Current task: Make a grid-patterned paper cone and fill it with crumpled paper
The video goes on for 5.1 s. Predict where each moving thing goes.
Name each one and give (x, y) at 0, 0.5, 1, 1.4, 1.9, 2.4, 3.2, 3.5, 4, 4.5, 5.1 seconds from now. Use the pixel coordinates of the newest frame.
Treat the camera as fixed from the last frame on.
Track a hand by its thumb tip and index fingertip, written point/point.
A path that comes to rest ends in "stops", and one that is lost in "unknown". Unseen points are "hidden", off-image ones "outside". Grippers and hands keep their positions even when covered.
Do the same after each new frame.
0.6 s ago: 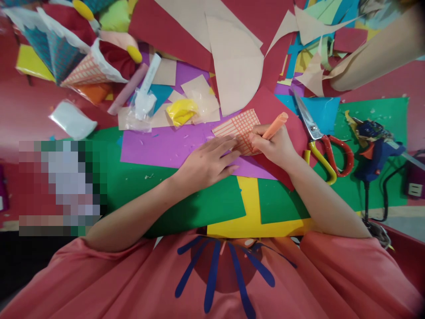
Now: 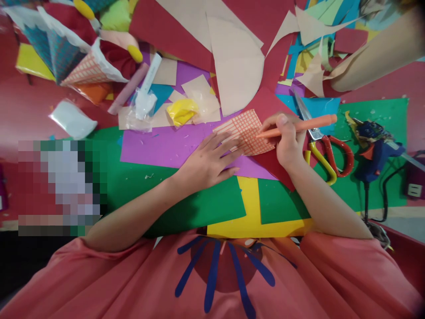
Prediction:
orange marker pen: (296, 128) (277, 132) (273, 132) (272, 133) (288, 129) (272, 133) (274, 133) (277, 131) (273, 133) (287, 132) (274, 134)
beige paper semicircle with orange grid: (245, 133) (252, 155) (252, 155) (252, 156) (252, 154) (245, 140) (245, 139) (244, 138) (243, 138) (243, 134) (239, 131)
left hand: (236, 167)/(242, 153) (241, 182)/(249, 169) (241, 182)/(249, 168) (242, 182)/(249, 168) (241, 181)/(248, 166) (238, 170)/(244, 157) (238, 169)/(243, 157) (238, 167)/(241, 156) (237, 167)/(241, 155) (236, 165)/(240, 153) (235, 163)/(240, 151)
right hand: (272, 113)/(261, 135) (249, 125)/(252, 140) (246, 128)/(252, 141) (247, 127)/(252, 140) (259, 122)/(261, 139) (249, 127)/(252, 136) (251, 134)/(259, 141) (253, 125)/(260, 137) (249, 130)/(258, 141) (259, 123)/(265, 136) (249, 130)/(256, 142)

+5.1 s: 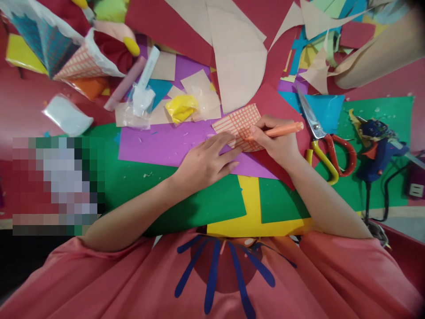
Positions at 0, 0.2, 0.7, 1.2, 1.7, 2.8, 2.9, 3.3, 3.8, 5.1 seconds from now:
orange marker pen: (276, 132) (276, 132) (276, 132) (313, 130) (275, 139) (279, 137) (276, 137) (273, 139) (276, 140) (274, 142)
beige paper semicircle with orange grid: (240, 128) (240, 128) (240, 128) (239, 125) (238, 142) (235, 156) (236, 156) (236, 156) (236, 156) (233, 150)
left hand: (236, 162)/(240, 149) (236, 161)/(240, 151) (236, 162)/(239, 151) (235, 163)/(239, 149) (250, 190)/(255, 171) (226, 165)/(240, 152) (227, 166)/(241, 152) (227, 165)/(241, 152) (227, 165)/(237, 149) (226, 161)/(236, 147)
right hand: (250, 128)/(258, 140) (251, 131)/(261, 141) (253, 135)/(262, 144) (307, 105)/(274, 113) (252, 128)/(245, 119) (256, 129)/(260, 139) (254, 131)/(258, 141) (251, 133)/(254, 141) (251, 136)/(261, 147) (250, 140)/(256, 149)

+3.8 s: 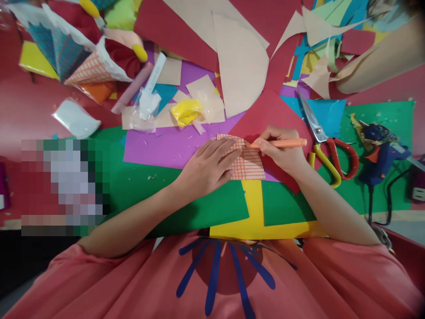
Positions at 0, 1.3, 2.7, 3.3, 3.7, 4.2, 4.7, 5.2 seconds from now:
orange marker pen: (279, 144) (278, 146) (277, 147) (278, 151) (278, 151) (288, 137) (279, 143) (279, 143)
beige paper semicircle with orange grid: (239, 159) (236, 153) (234, 148) (234, 149) (233, 149) (236, 155) (238, 161) (238, 161)
left hand: (230, 168)/(241, 152) (229, 164)/(239, 150) (227, 161)/(236, 144) (227, 162)/(237, 144) (227, 162)/(236, 145) (229, 167)/(242, 152) (234, 174)/(245, 159) (233, 174)/(245, 159)
right hand: (255, 140)/(264, 150) (254, 143)/(259, 152) (253, 143)/(259, 152) (249, 154)/(264, 162) (247, 155)/(264, 163) (269, 124)/(262, 135) (255, 137)/(252, 146) (257, 139)/(256, 150)

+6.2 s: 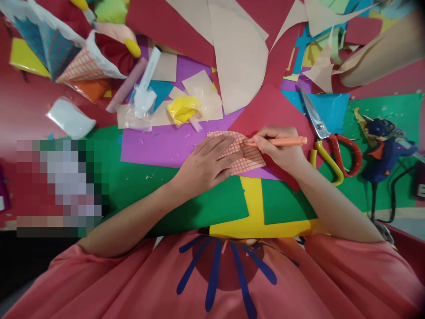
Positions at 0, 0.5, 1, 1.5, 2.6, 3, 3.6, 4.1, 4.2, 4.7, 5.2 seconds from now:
orange marker pen: (277, 142) (280, 142) (276, 143) (277, 142) (278, 146) (286, 140) (277, 140) (280, 141) (281, 141) (278, 140) (281, 140)
right hand: (252, 137)/(253, 148) (256, 136)/(255, 147) (250, 139)/(251, 148) (253, 138)/(254, 149) (251, 149)/(263, 161) (261, 136)/(258, 149) (254, 134)/(250, 143) (256, 137)/(257, 149) (256, 139)/(257, 151) (255, 134)/(253, 146) (258, 142)/(258, 153)

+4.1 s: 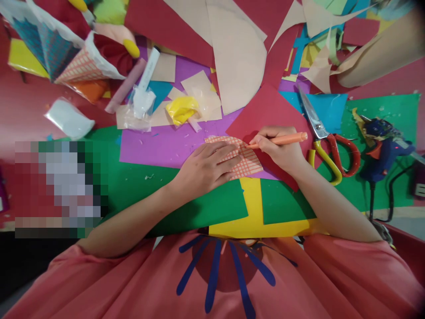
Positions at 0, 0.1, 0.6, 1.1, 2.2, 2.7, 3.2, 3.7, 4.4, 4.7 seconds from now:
orange marker pen: (278, 141) (280, 141) (276, 141) (280, 141) (278, 142) (278, 144) (285, 136) (277, 139) (283, 138) (276, 141)
beige paper semicircle with orange grid: (232, 159) (232, 159) (230, 154) (230, 154) (227, 148) (227, 148) (227, 150) (230, 157) (227, 153) (227, 152)
left hand: (233, 171)/(240, 158) (232, 171)/(241, 158) (230, 166)/(239, 152) (230, 167)/(240, 152) (226, 161)/(237, 149) (225, 161)/(238, 148) (227, 164)/(239, 152) (228, 167)/(241, 159) (227, 165)/(239, 153) (224, 164)/(239, 154)
right hand: (255, 138)/(256, 150) (255, 139)/(256, 151) (254, 135)/(252, 146) (257, 142)/(257, 153) (253, 142)/(255, 154) (251, 147)/(263, 159) (261, 125)/(256, 137) (254, 133)/(250, 142) (258, 132)/(255, 144) (252, 134)/(250, 144)

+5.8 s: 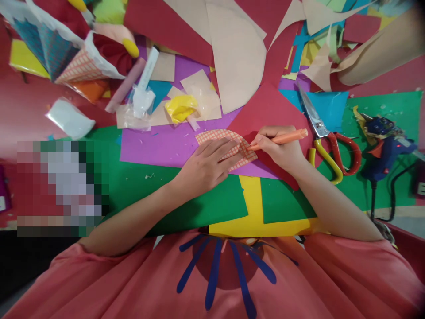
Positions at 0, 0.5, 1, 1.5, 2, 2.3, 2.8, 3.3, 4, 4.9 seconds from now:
orange marker pen: (278, 140) (278, 143) (281, 137) (277, 137) (283, 136) (279, 137) (284, 137) (281, 139) (291, 136) (284, 139)
right hand: (255, 137)/(260, 151) (256, 145)/(265, 157) (259, 128)/(253, 141) (255, 131)/(251, 142) (260, 133)/(260, 146) (256, 132)/(257, 145) (261, 136)/(263, 148) (259, 139)/(264, 151) (267, 125)/(258, 141) (253, 137)/(267, 151)

